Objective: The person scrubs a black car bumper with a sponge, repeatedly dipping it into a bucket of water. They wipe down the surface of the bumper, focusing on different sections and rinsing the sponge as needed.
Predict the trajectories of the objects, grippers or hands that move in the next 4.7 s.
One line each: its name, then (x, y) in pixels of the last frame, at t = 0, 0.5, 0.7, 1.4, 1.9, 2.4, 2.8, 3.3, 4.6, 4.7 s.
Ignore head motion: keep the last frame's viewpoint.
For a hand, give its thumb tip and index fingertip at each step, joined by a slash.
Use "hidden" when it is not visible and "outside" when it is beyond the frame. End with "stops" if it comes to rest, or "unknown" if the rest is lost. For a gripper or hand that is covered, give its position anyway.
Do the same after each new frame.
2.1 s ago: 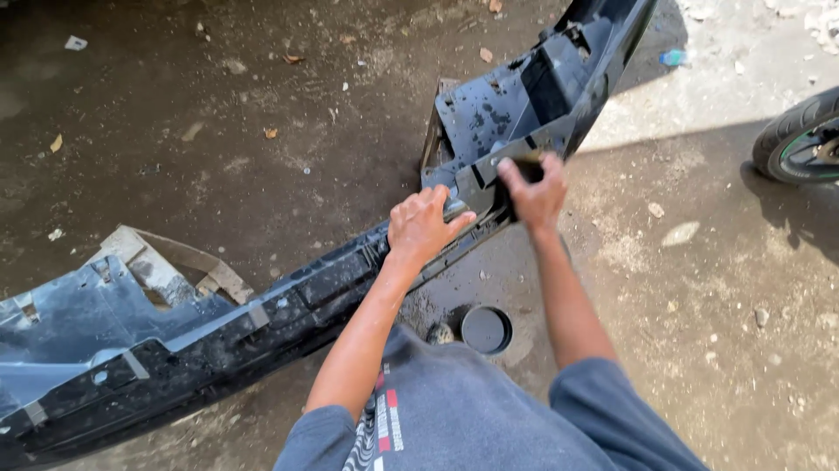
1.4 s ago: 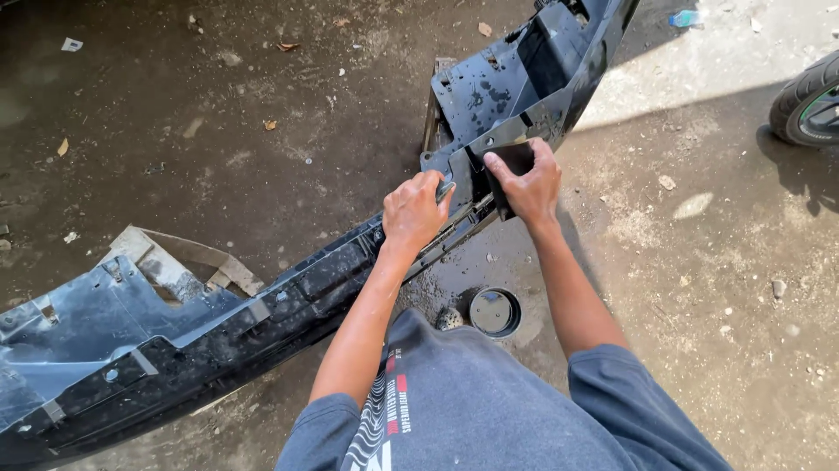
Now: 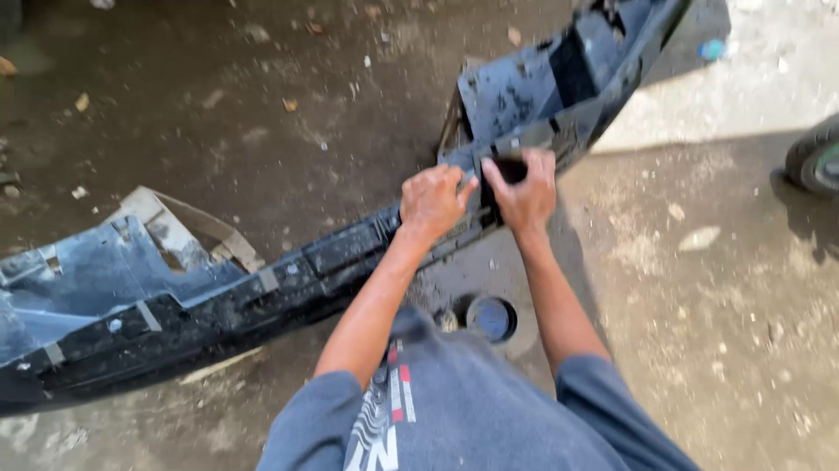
dark sandpaper sheet: (507, 174) (505, 163) (496, 149) hidden hidden hidden (476, 169) (524, 191) (487, 156) (470, 182)
small grey sanding sponge block: (464, 182) (461, 181) (467, 183) (470, 188) (472, 190) (460, 184) (449, 179) (447, 145) (436, 189) (434, 197)
left hand: (476, 183)/(457, 184) (473, 184)/(453, 185) (478, 189)/(458, 189) (477, 195)/(461, 198) (481, 199)/(466, 192) (470, 187)/(455, 185) (458, 186)/(442, 185) (466, 159)/(449, 157) (449, 195)/(426, 199) (446, 193)/(425, 195)
right hand: (488, 162)/(516, 153) (485, 162)/(517, 154) (481, 145)/(510, 135) (487, 191)/(478, 167) (508, 195)/(503, 179) (488, 185)/(483, 167) (471, 171)/(469, 145) (526, 179)/(527, 166) (458, 164)/(474, 157) (463, 161)/(475, 160)

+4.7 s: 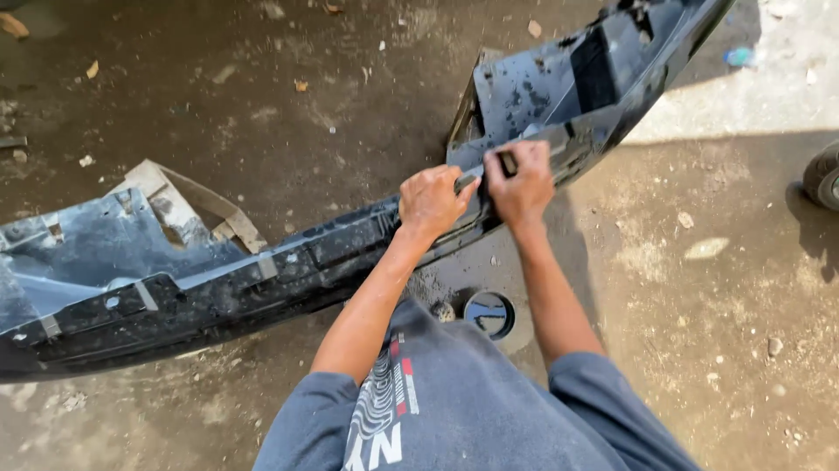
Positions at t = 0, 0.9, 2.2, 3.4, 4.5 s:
dark sandpaper sheet: (505, 165) (537, 163) (580, 144) (552, 171) (548, 325)
small grey sanding sponge block: (467, 179) (462, 180) (451, 174) (451, 182) (438, 388)
left hand: (480, 175)/(457, 177) (477, 178)/(455, 178) (470, 173)/(447, 177) (475, 175)/(452, 175) (448, 399)/(429, 381)
right hand: (500, 142)/(512, 143) (539, 130)/(561, 129) (567, 118)/(590, 117) (542, 158)/(559, 156) (552, 313)/(552, 314)

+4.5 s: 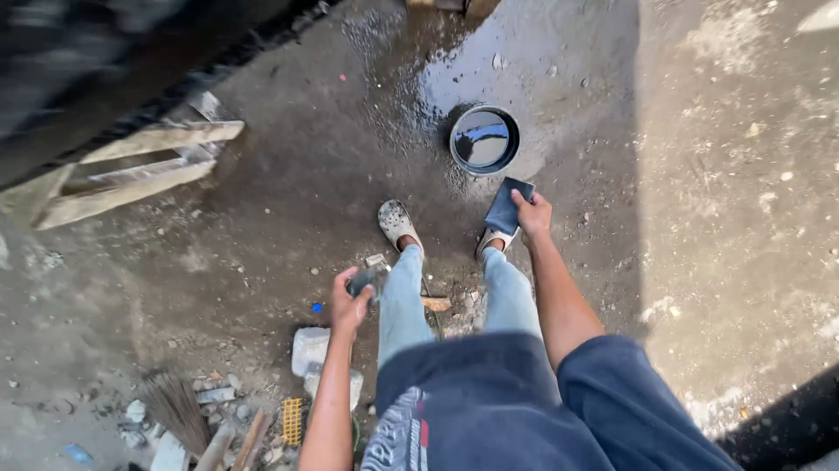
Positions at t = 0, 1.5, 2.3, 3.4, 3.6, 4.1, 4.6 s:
dark sandpaper sheet: (507, 205) (527, 144) outside outside outside (380, 16) outside
left hand: (371, 293)/(351, 274) outside/(483, 7) (351, 55)/(292, 6) (354, 66)/(298, 6) (351, 70)/(300, 2) (355, 71)/outside (360, 71)/outside
right hand: (513, 191)/(514, 192) (531, 154)/(545, 115) outside (369, 8)/outside (381, 14)/outside (382, 30)/outside outside

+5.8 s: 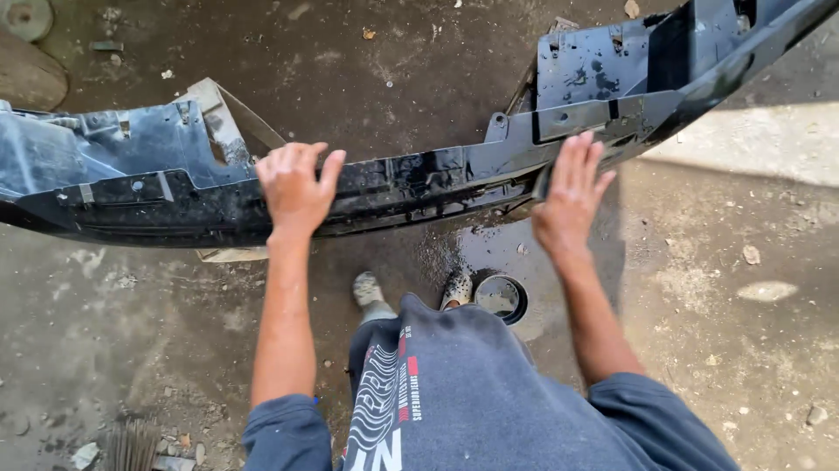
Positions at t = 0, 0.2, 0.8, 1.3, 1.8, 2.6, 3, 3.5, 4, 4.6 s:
dark sandpaper sheet: (545, 181) (472, 196) hidden hidden hidden (434, 208) hidden hidden hidden (441, 134)
black car bumper: (361, 194) (349, 188) (354, 171) (360, 175) (360, 174) (377, 175) (369, 177) (371, 174) (372, 172) (365, 179)
left hand: (346, 157)/(331, 152) (319, 148)/(303, 158) (355, 140)/(329, 139) (366, 140)/(338, 140) (374, 143)/(341, 146) (385, 139)/(356, 140) (380, 138)/(352, 140) (379, 140)/(348, 145) (374, 140)/(344, 144) (369, 148)/(339, 150)
right hand: (563, 201)/(574, 135) (496, 206)/(475, 154) (454, 201)/(457, 148) (500, 198)/(496, 151) (504, 199)/(530, 158) (439, 220)/(467, 185) (451, 223)/(475, 179) (506, 199)/(538, 151) (482, 194)/(496, 147) (427, 143)/(456, 108)

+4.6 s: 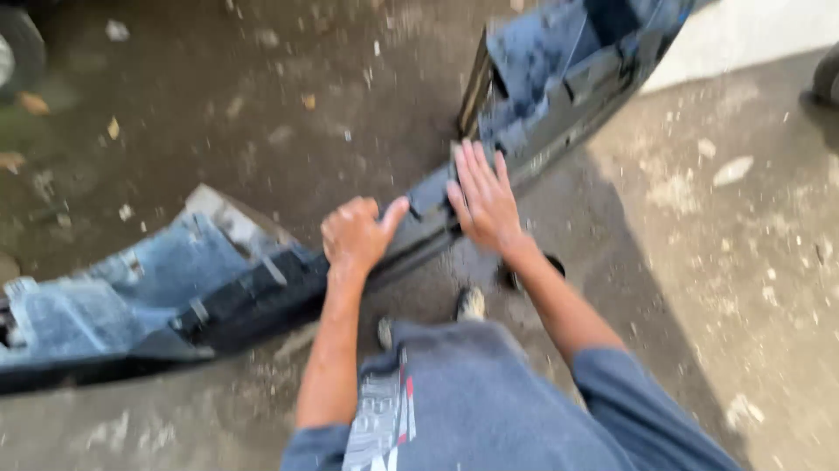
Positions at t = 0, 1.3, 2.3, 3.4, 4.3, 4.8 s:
dark sandpaper sheet: (459, 170) (447, 177) (506, 134) (514, 125) (532, 113) (544, 92)
black car bumper: (393, 238) (385, 245) (384, 239) (377, 236) (397, 235) (458, 225)
left hand: (404, 210)/(373, 223) (385, 218)/(351, 231) (382, 221)/(351, 235) (384, 218)/(352, 232) (396, 214)/(363, 230) (520, 162)/(514, 139)
right hand: (450, 184)/(461, 144) (444, 201)/(450, 161) (488, 176)/(503, 140) (489, 170)/(499, 136) (529, 120)/(527, 95) (544, 110)/(543, 85)

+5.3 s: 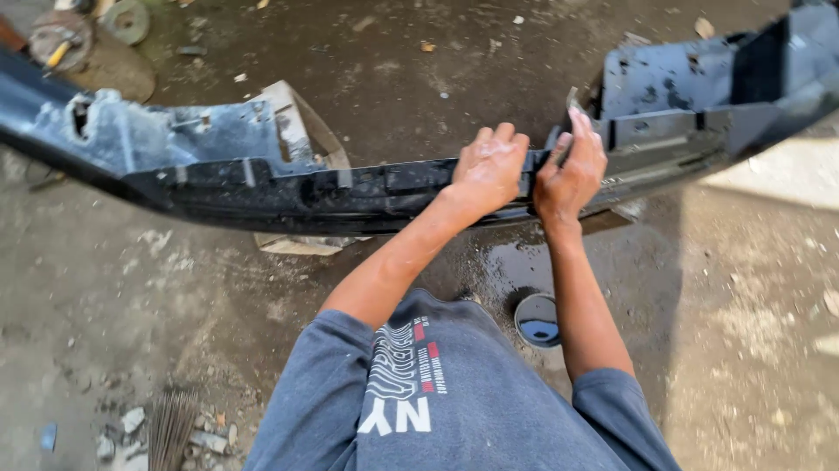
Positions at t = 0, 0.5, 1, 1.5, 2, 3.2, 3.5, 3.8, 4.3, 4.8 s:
dark sandpaper sheet: (573, 110) (559, 129) (531, 108) (530, 106) (524, 113) (521, 115) (523, 109) (520, 113) (519, 116) (527, 102)
left hand: (509, 171)/(516, 148) (513, 169)/(515, 155) (481, 176)/(488, 157) (474, 168)/(478, 154) (490, 167)/(478, 162) (488, 169)/(477, 164) (479, 168)/(478, 165) (480, 168)/(476, 164) (474, 164)/(476, 164) (367, 149)/(363, 142)
right hand: (566, 134)/(575, 110) (560, 134)/(569, 112) (561, 101)/(554, 87) (554, 96)/(549, 79) (547, 102)/(542, 85) (543, 103)/(539, 87) (546, 101)/(540, 85) (541, 102)/(537, 85) (534, 107)/(535, 91) (522, 114)/(548, 126)

